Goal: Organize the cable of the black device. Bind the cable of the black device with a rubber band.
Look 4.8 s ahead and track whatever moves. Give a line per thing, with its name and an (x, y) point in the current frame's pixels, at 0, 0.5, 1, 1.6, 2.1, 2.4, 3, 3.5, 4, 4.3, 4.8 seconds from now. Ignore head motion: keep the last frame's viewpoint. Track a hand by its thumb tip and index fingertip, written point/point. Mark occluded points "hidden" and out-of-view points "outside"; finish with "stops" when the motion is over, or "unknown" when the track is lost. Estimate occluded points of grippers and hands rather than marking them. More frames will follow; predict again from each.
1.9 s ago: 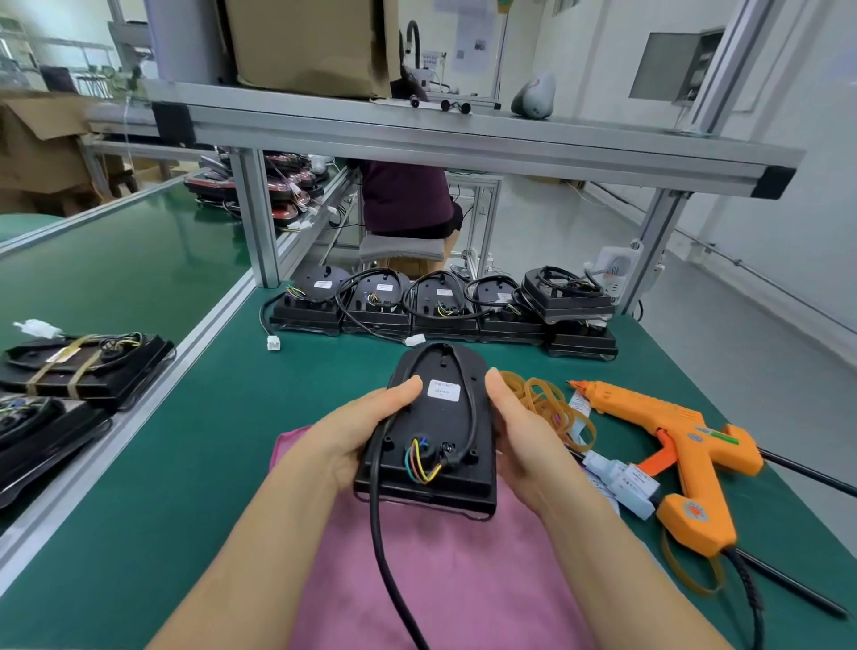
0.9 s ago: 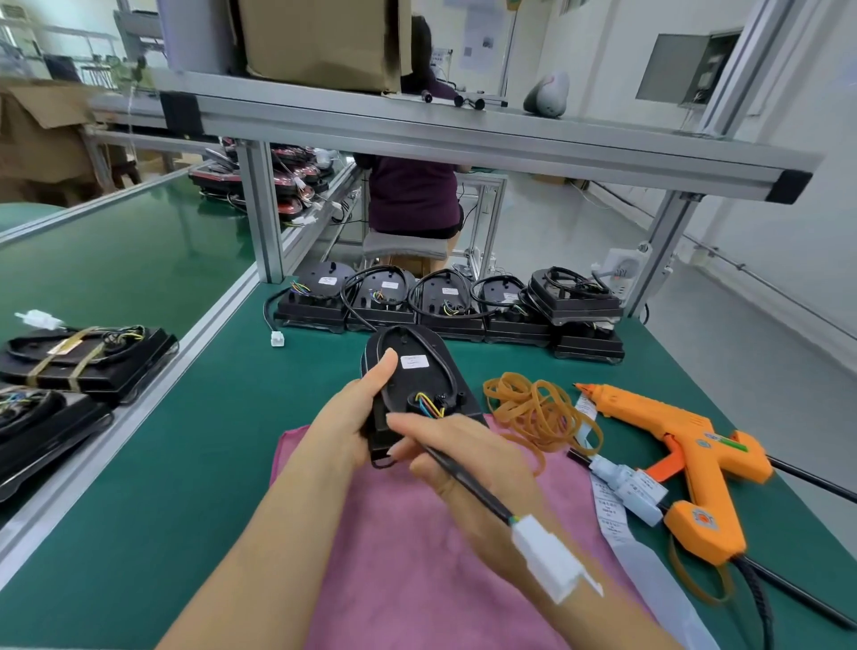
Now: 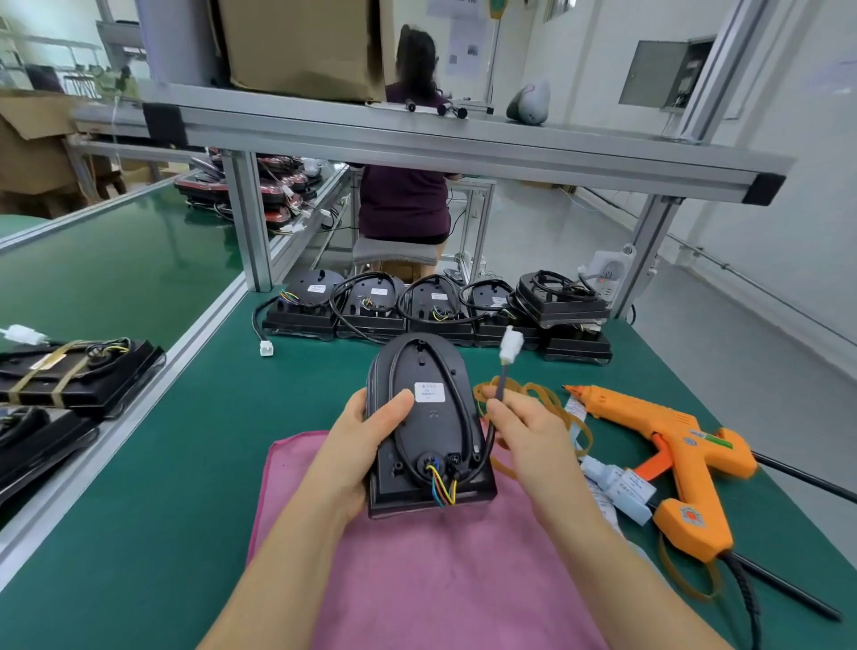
black device with cable: (428, 426) (441, 448) (441, 504) (484, 513) (470, 499) (465, 492) (451, 518) (439, 509) (458, 496) (452, 499) (452, 506)
tan rubber band: hidden hidden hidden hidden (505, 371) (473, 375) (452, 399) (435, 399) (422, 404) (435, 380) (444, 390)
left hand: (411, 399)/(406, 390) (426, 428)/(423, 408) (488, 405)/(463, 395) (520, 421)/(498, 402) (495, 363)/(497, 372) (466, 380)/(452, 380) (442, 369)/(435, 374) (411, 386)/(403, 394) (409, 423)/(383, 429) (413, 373)/(394, 399) (419, 373)/(405, 392)
right hand: (488, 399)/(471, 394) (475, 422)/(451, 406) (458, 467)/(454, 462) (477, 462)/(468, 467) (482, 461)/(467, 461) (486, 448)/(474, 395) (457, 480)/(450, 476) (449, 471)/(436, 465) (467, 452)/(464, 450) (452, 449)/(458, 445) (450, 452)/(457, 453)

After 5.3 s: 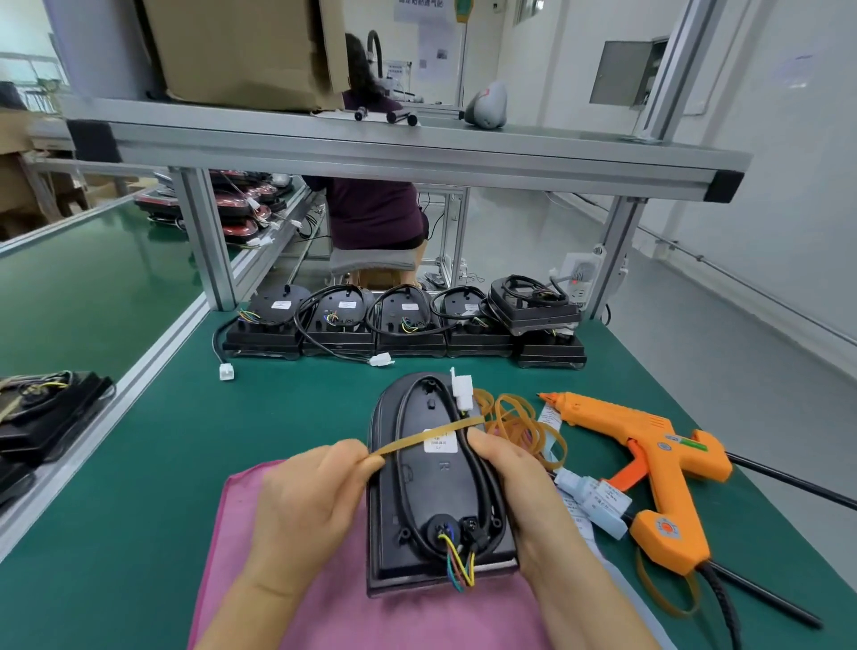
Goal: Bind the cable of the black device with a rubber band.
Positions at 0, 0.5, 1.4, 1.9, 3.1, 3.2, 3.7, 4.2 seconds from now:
black device with cable: (437, 482) (421, 485) (412, 508) (412, 509) (438, 487) (433, 493) (435, 496) (433, 489)
tan rubber band: (428, 434) (408, 437) (421, 450) (421, 463) (430, 441) (425, 442) (422, 447) (429, 457)
left hand: (375, 451)/(363, 468) (414, 454)/(355, 395) (400, 464)/(398, 445) (400, 464)/(392, 437) (366, 442)/(420, 447) (368, 437)/(426, 448) (382, 456)/(366, 480) (394, 459)/(389, 465)
right hand: (459, 437)/(442, 441) (434, 436)/(444, 420) (476, 462)/(479, 463) (471, 489)/(479, 487) (487, 447)/(435, 457) (478, 450)/(437, 455) (474, 450)/(439, 451) (461, 454)/(446, 458)

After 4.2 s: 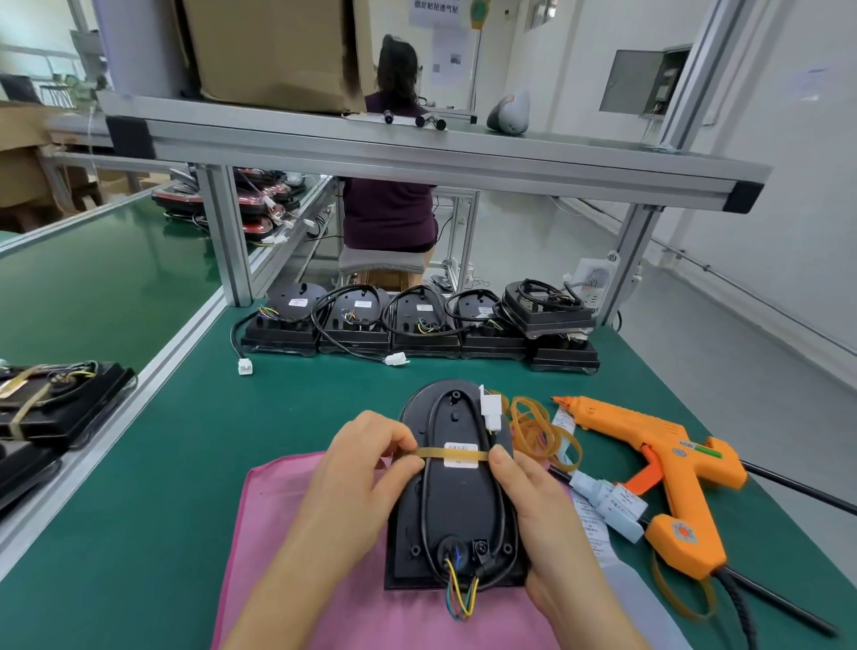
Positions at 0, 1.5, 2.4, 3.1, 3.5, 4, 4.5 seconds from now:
black device with cable: (455, 487) (463, 547) (483, 517) (467, 518) (457, 532) (459, 513) (468, 513)
tan rubber band: (453, 454) (462, 571) (479, 527) (472, 550) (461, 556) (457, 530) (459, 522)
tan rubber band: hidden hidden (465, 364) (462, 390) (460, 410) (443, 409) (452, 435)
left hand: (419, 455)/(415, 461) (448, 463)/(472, 448) (457, 362)/(461, 369) (456, 426)/(447, 419) (462, 392)/(451, 391) (406, 398)/(410, 400) (416, 438)/(385, 440)
right hand: (484, 453)/(467, 457) (475, 500)/(463, 486) (497, 472)/(474, 471) (487, 488)/(460, 471) (467, 495)/(454, 495) (477, 475)/(464, 468) (487, 475)/(469, 467)

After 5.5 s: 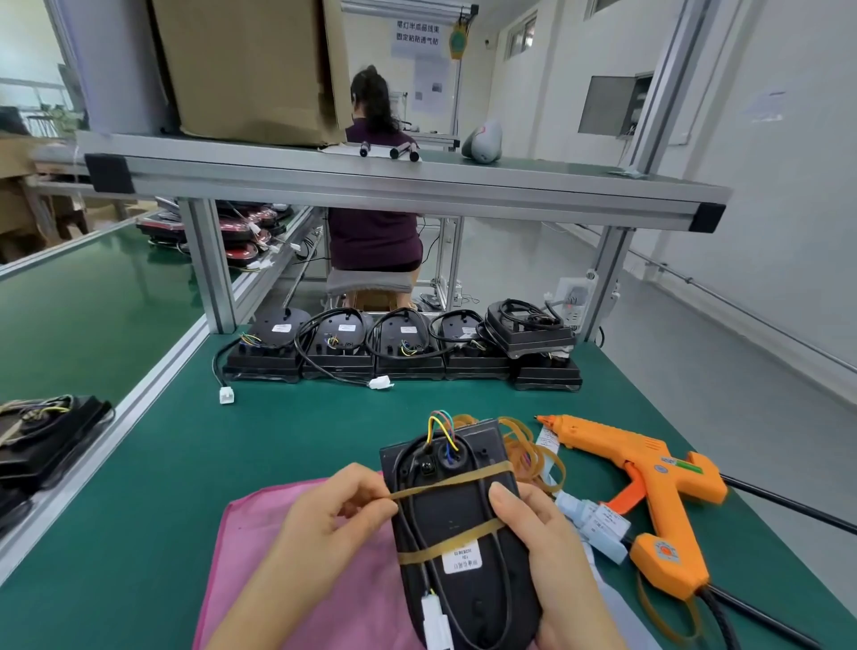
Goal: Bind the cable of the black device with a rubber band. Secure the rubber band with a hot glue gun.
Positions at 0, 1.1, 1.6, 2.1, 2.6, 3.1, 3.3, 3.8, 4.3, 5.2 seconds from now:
black device with cable: (458, 536) (439, 546) (407, 551) (403, 549) (408, 550) (414, 515) (408, 501) stops
tan rubber band: (453, 544) (454, 544) (415, 522) (412, 522) (417, 522) (422, 491) (416, 480) stops
tan rubber band: (451, 481) (433, 495) (406, 481) (402, 484) (405, 483) (410, 456) (403, 448) stops
orange hot glue gun: (659, 476) (659, 476) (659, 476) (654, 477) (698, 431) (630, 419) (588, 439) (569, 462) (560, 472) (565, 465)
left hand: (391, 505)/(394, 502) (442, 527)/(416, 485) (364, 512)/(370, 499) (366, 509)/(373, 503) (391, 510)/(400, 496) (400, 476)/(406, 473) (392, 467)/(392, 466) stops
right hand: (484, 502)/(475, 489) (471, 504)/(423, 509) (547, 502)/(538, 487) (627, 487)/(669, 506) (685, 436)/(664, 457) (615, 449)/(569, 436) (574, 482)/(545, 458) (551, 511)/(534, 490) (527, 523)/(527, 506) (534, 514)/(534, 497)

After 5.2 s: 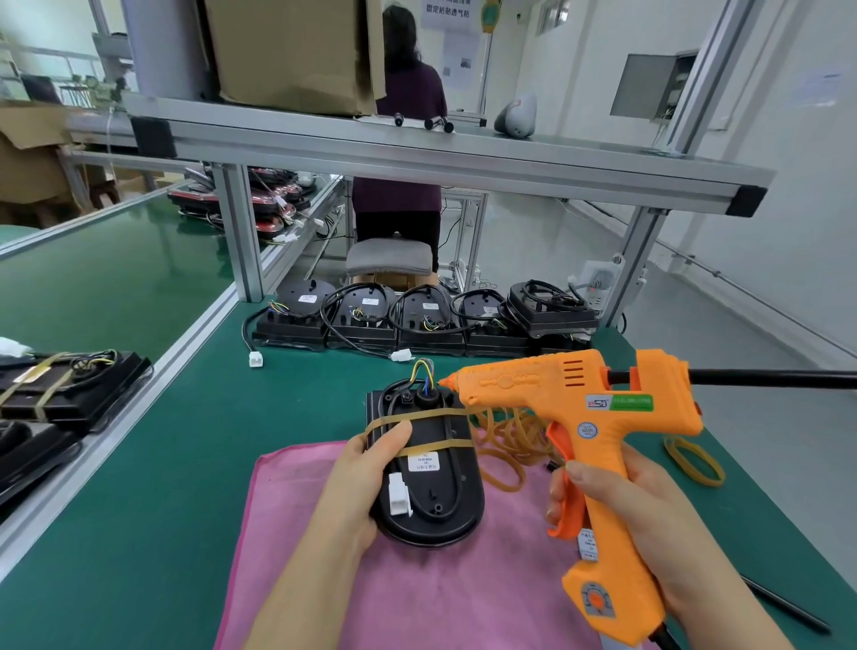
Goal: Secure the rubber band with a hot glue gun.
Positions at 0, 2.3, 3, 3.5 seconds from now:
black device with cable: (424, 465) (423, 501) (399, 494) (352, 528)
tan rubber band: (433, 446) (432, 478) (406, 473) (367, 519)
tan rubber band: (420, 414) (419, 442) (394, 437) (376, 470)
orange hot glue gun: (589, 429) (665, 444) (657, 458) (640, 443)
left hand: (412, 430)/(410, 429) (410, 463)/(412, 455) (383, 455)/(393, 446) (360, 478)/(363, 462)
right hand: (555, 476)/(554, 463) (655, 440)/(645, 451) (654, 452)/(669, 459) (436, 394)/(430, 379)

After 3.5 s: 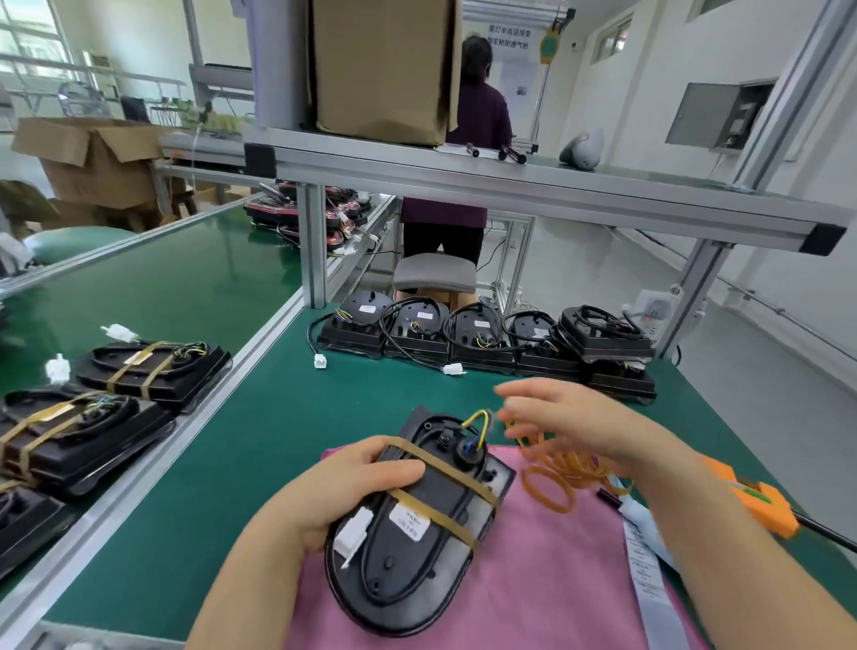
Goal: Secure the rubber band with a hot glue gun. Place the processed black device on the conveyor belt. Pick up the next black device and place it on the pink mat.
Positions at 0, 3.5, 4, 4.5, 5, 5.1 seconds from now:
black device with cable: (415, 523) (68, 392) stops
tan rubber band: (431, 516) outside hidden hidden hidden hidden
tan rubber band: (447, 469) (1, 401) hidden hidden hidden hidden
black device with cable: (605, 332) (605, 332) (597, 328) (592, 325) (532, 323) (511, 347)
left hand: (427, 477)/(426, 463) (237, 396)/(211, 373) (455, 399)/(465, 388) (450, 409)/(461, 399) (501, 321)/(524, 357) (480, 318)/(516, 346)
right hand: (500, 405)/(492, 392) (283, 378)/(280, 355) (608, 359)/(632, 317) (599, 348)/(603, 315) (549, 347)/(546, 317) (527, 372)/(517, 345)

